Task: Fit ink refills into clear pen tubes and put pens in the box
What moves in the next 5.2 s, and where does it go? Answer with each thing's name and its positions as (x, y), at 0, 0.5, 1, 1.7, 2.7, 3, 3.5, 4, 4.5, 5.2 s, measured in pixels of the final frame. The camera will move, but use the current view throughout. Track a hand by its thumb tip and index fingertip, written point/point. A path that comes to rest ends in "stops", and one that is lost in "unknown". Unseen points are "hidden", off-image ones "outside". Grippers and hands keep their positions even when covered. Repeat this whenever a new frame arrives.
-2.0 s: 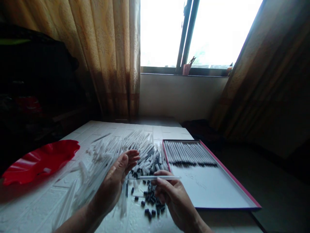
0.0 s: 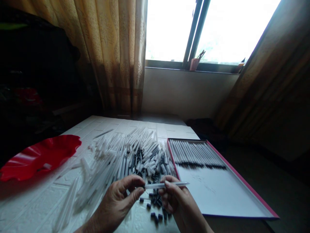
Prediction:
clear pen tube: (166, 185) (165, 185) (164, 184) (162, 186) (161, 186) stops
small black pen end cap: (144, 187) (142, 186) (141, 186) (141, 187) (140, 188) stops
left hand: (144, 189)/(145, 188) (142, 189)/(142, 188) (140, 185)/(139, 199) (139, 189)/(140, 192) (140, 188)/(136, 200) (139, 188)/(136, 203) (140, 190)/(137, 200) (142, 194)/(138, 198) (141, 192)/(137, 199) (141, 194)/(137, 195)
right hand: (163, 180)/(161, 183) (162, 181)/(160, 185) (162, 178)/(160, 187) (161, 179)/(160, 189) (159, 180)/(158, 190) (159, 180)/(158, 190) (159, 181)/(158, 191) (159, 181)/(157, 190) (157, 180)/(156, 190) (157, 179)/(157, 188)

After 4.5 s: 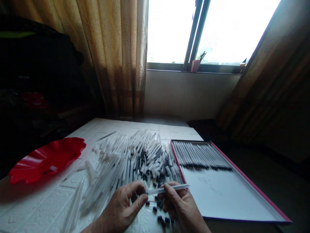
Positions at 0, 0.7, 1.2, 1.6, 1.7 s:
small black pen end cap: (146, 193) (145, 192) (146, 197) (147, 202) (146, 203)

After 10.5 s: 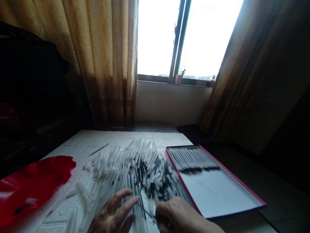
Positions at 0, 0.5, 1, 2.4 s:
black ink refill: (151, 216) (151, 216) (177, 191) (167, 210)
right hand: (165, 221)/(160, 228) (164, 203)/(162, 208) (190, 176)/(187, 179) (188, 189)/(181, 194)

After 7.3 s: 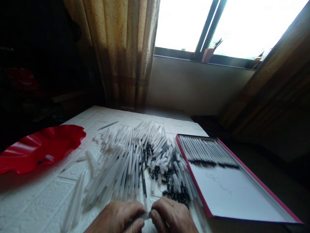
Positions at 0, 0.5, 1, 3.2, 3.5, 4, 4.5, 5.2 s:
clear pen tube: (143, 217) (143, 214) (146, 209) (147, 212) (147, 215) (146, 215) (146, 220) (173, 190)
small black pen end cap: (152, 208) (154, 209) (159, 205) (161, 208) (159, 213) (159, 213) hidden hidden
left hand: (142, 223)/(147, 226) (143, 216)/(148, 221) (142, 211)/(136, 229) unknown
right hand: (154, 211)/(153, 218) (151, 213)/(149, 208) (161, 205)/(159, 208) (161, 210)/(160, 210) (160, 209)/(161, 221) (159, 215)/(158, 220) (161, 228)/(156, 223) (178, 197)/(170, 195)

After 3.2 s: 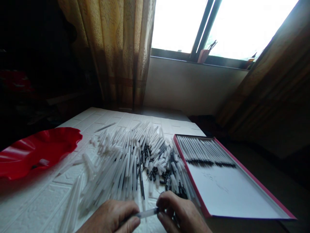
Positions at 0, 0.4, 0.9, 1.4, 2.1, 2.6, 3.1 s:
clear pen tube: (144, 214) (145, 218) (144, 218) (144, 223) (171, 191) (170, 190) (162, 200)
right hand: (159, 212)/(158, 212) (158, 211)/(159, 223) (157, 217)/(156, 222) (159, 230)/(154, 226) (176, 198)/(168, 197) (178, 196)/(171, 201) (167, 208)/(161, 211)

